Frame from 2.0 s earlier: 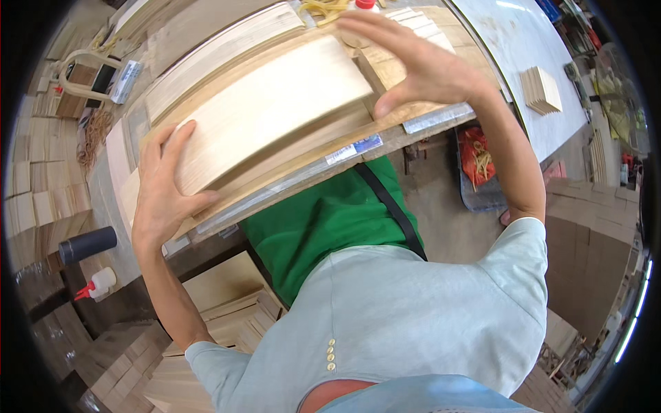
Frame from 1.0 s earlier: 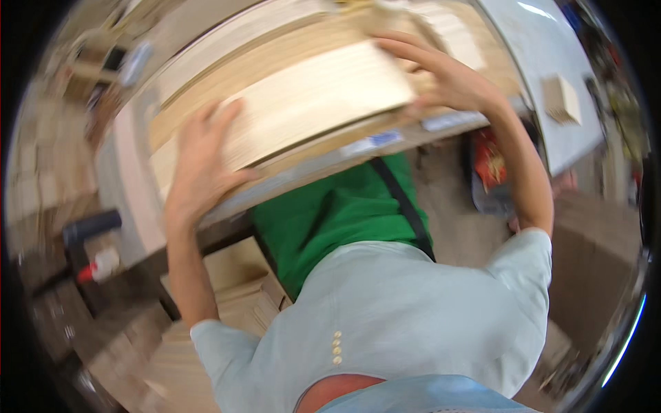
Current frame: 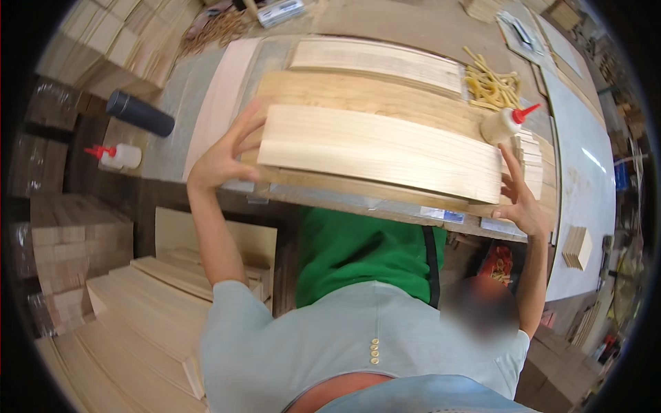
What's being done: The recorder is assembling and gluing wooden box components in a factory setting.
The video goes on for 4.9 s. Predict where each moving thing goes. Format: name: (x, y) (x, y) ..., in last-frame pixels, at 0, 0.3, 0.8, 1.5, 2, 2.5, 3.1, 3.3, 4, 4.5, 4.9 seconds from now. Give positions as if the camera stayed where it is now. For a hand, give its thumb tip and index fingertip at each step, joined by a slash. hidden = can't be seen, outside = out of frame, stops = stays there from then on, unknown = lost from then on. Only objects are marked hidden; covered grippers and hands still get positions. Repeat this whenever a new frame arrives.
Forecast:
long wooden box: (384, 151) (381, 152) (380, 174) (393, 144) stops
yellow rubber band: hidden hidden hidden hidden hidden hidden (517, 88) (517, 78) (543, 158) (413, 183) (395, 141)
left hand: (258, 175)/(266, 107) (251, 130)/(263, 130) (242, 145)/(255, 145) (278, 169)/(274, 94) (279, 134)/(272, 95) (243, 131)/(251, 95) (207, 155)/(211, 138) (212, 153)/(212, 134) (400, 196)/(409, 147) (296, 169)/(299, 142) (273, 127)/(271, 99)
right hand: (494, 214)/(499, 151) (494, 170)/(480, 168) (493, 188)/(479, 180) (485, 198)/(499, 137) (499, 200)/(509, 141) (532, 140)/(533, 127) (514, 94)/(515, 90) (522, 81)/(524, 81) (563, 144)/(556, 140) (508, 199)/(505, 188) (513, 162)/(511, 143)

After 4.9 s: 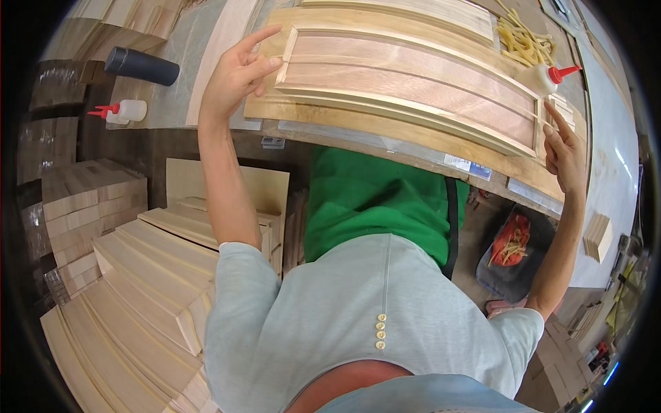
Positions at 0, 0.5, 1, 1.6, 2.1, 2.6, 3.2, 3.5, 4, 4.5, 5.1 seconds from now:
long wooden box: (418, 85) (418, 85) (418, 85) (418, 85) (419, 88) (416, 88) (415, 97) (413, 129) (433, 101) (435, 104) (439, 109)
yellow rubber band: (418, 77) (421, 45) (419, 43) hidden hidden hidden hidden (423, 136) hidden hidden hidden
left hand: (279, 58)/(278, 32) (290, 34)/(296, 25) (284, 26)/(292, 32) (304, 46)/(301, 21) (319, 105)/(340, 30) (318, 109)/(347, 46) (278, 64)/(275, 45) (233, 90)/(252, 77) (300, 114)/(291, 33) (281, 75)/(279, 52) (245, 73)/(267, 47)
right hand: (548, 124)/(546, 105) (544, 102)/(535, 98) (540, 104)/(530, 95) (522, 126)/(534, 90) (504, 163)/(514, 86) (495, 162)/(500, 89) (541, 138)/(517, 139) (549, 151)/(517, 147) (517, 168)/(539, 106) (537, 137)/(530, 113) (565, 111)/(564, 97)

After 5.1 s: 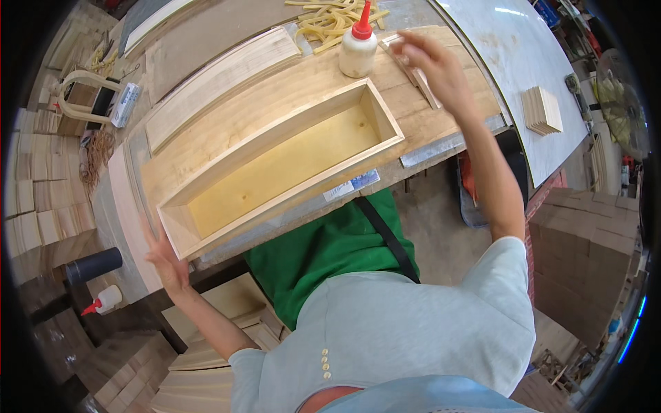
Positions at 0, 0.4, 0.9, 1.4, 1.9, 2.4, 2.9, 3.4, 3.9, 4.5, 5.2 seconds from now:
yellow rubber band: hidden hidden hidden hidden (503, 136) (481, 176) (473, 208) (461, 213) (476, 189) (457, 196) (441, 196)
stack of long wooden boards: (221, 85) (221, 85) (221, 85) (233, 77) (229, 74) (229, 83) (227, 89) stops
bundle of pale wooden boards: hidden hidden hidden hidden hidden (155, 20) (162, 22) (178, 7) outside (212, 61) (222, 57)
left hand: (150, 247)/(153, 211) (143, 261)/(143, 243) (130, 215)/(123, 199) (203, 109)/(201, 73) (200, 102)/(201, 69) (200, 99)/(198, 65) (188, 3)/(190, 15) outside (201, 5)/(201, 7) (215, 93)/(219, 54) (199, 90)/(202, 48)
right hand: (404, 49)/(398, 34) (362, 16)/(365, 14) outside outside (550, 113)/(542, 105) (512, 159)/(508, 160) (488, 189)/(486, 188) (481, 197)/(480, 198) (495, 183)/(491, 181) (477, 187)/(471, 183) (454, 195)/(447, 192)

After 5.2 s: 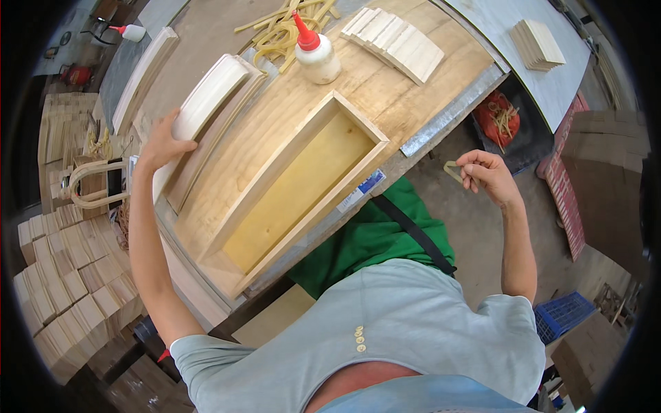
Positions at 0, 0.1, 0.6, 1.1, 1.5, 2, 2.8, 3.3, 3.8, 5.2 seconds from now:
long wooden box: (293, 188) (293, 188) (293, 188) (293, 188) (293, 188) (293, 188) (293, 188) (277, 215) stops
yellow rubber band: (453, 171) (452, 178) (450, 187) (336, 253) (293, 251) (268, 209) (298, 218) hidden hidden hidden
bundle of pale wooden boards: (198, 112) (207, 115) (211, 113) (188, 178) stops
left hand: (193, 148)/(178, 109) (203, 150)/(185, 110) (212, 142)/(191, 101) (354, 270)/(339, 220) (224, 304)/(207, 288) (212, 278)/(194, 256) (195, 254)/(200, 245) (224, 294)/(193, 266) (253, 284)/(197, 251) (302, 229)/(284, 202)
right hand: (466, 166)/(459, 165) (462, 167)/(454, 165) (461, 183)/(452, 178) (368, 248)/(346, 246) (406, 129)/(392, 119) (370, 94)/(355, 70) (349, 64)/(342, 70) (360, 122)/(332, 76) (373, 148)/(292, 120) (343, 174)/(256, 141)

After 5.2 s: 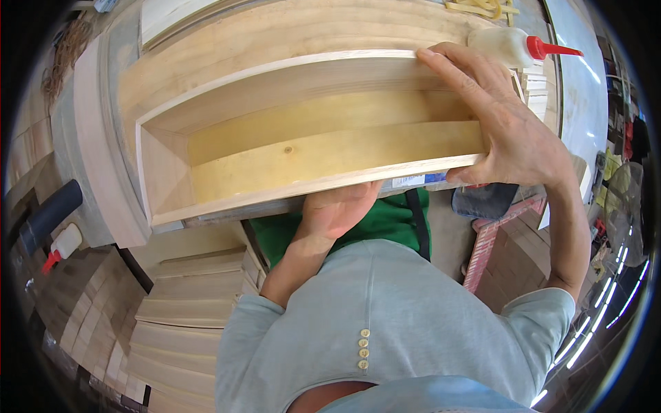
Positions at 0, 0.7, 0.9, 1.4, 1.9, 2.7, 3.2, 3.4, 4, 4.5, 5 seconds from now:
long wooden box: (320, 134) (316, 138) (309, 126) (299, 120) (309, 132) (347, 122) (357, 124) (369, 130) (344, 118) (342, 122) (350, 119)
left hand: (366, 190)/(360, 138) (445, 183)/(456, 133) (405, 189)/(410, 149) (185, 222)/(215, 144) (222, 263)/(164, 232) (156, 134)/(151, 104) (147, 120)/(154, 101) (151, 163)/(148, 123) (169, 210)/(175, 157) (182, 199)/(175, 162) (171, 168)/(167, 119)
right hand: (462, 170)/(427, 54) (452, 164)/(419, 50) (467, 171)/(437, 54) (458, 166)/(428, 53) (451, 190)/(458, 87) (512, 121)/(521, 69) (507, 78)/(491, 63) (527, 99)/(507, 73) (525, 93)/(512, 70) (522, 95)/(513, 72) (207, 212)/(217, 193)

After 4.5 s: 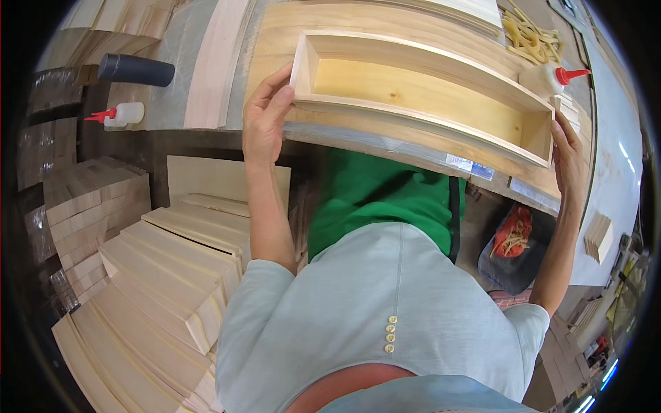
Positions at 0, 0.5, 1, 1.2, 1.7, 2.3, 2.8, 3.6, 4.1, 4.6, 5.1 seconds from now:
long wooden box: (426, 91) (431, 91) (441, 89) (436, 90) (435, 96) (410, 99) (415, 87) (152, 174) (146, 338) (136, 331) hidden
bundle of pale wooden boards: (460, 10) (460, 10) (460, 10) (460, 10) (460, 10) (460, 10) (460, 10) (460, 10) (460, 10) (460, 10) outside
left hand: (289, 86)/(295, 66) (296, 61)/(302, 40) (284, 61)/(291, 40) (282, 73)/(284, 47) (288, 83)/(292, 63) (344, 83)/(298, 82) (342, 95)/(300, 84) (349, 181)/(338, 160) (343, 186)/(336, 166) (347, 181)/(342, 164) outside
right hand: (557, 122)/(553, 109) (301, 107)/(318, 96) (288, 109)/(295, 96) (338, 112)/(341, 107) (362, 112)/(359, 109) (299, 88)/(306, 45) (377, 43)/(372, 3) (223, 112)/(225, 86) (144, 322)/(150, 310) (154, 297)/(158, 270) (501, 18)/(504, 15)

